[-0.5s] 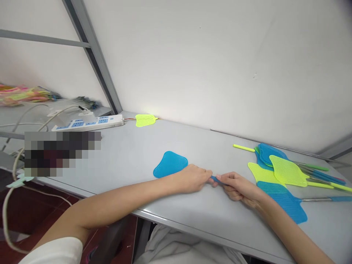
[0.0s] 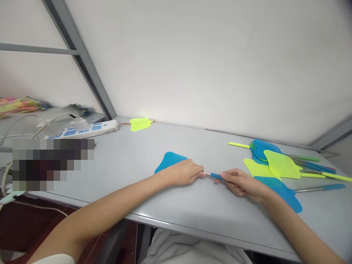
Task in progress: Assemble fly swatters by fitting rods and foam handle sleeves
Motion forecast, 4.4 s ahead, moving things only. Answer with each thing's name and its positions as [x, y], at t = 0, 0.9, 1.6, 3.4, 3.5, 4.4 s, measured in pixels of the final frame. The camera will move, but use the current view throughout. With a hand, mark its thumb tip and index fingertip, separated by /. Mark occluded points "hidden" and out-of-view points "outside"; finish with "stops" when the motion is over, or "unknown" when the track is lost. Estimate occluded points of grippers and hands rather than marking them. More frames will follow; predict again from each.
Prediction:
blue fly swatter: [174, 163] [173, 169] [178, 166] hidden [281, 173] [281, 173]
neon yellow swatter head: [140, 124] [140, 124] [140, 124] [167, 136] [173, 143] [173, 148]
long telescopic metal rod: [261, 141] [261, 141] [261, 141] [261, 141] [261, 141] [270, 139]
left hand: [204, 176]/[197, 177] [207, 181]/[201, 183] [209, 175]/[204, 177] [176, 142]/[168, 150] [181, 145]/[172, 153] [184, 153]/[181, 153]
right hand: [221, 173]/[216, 184] [220, 179]/[218, 189] [233, 163]/[230, 168] unknown

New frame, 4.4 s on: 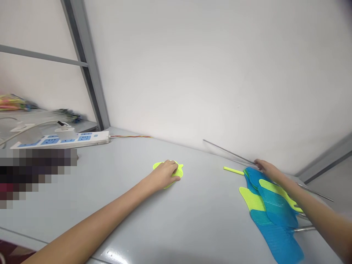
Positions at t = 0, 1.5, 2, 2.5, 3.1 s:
neon yellow swatter head: [169, 171] [163, 168] stops
long telescopic metal rod: [264, 166] [268, 189] [273, 201] [256, 196] [242, 196]
left hand: [180, 177]/[176, 177] [180, 179]/[184, 185] [182, 180]/[178, 188] [193, 196]/[188, 204] [189, 194]/[190, 198]

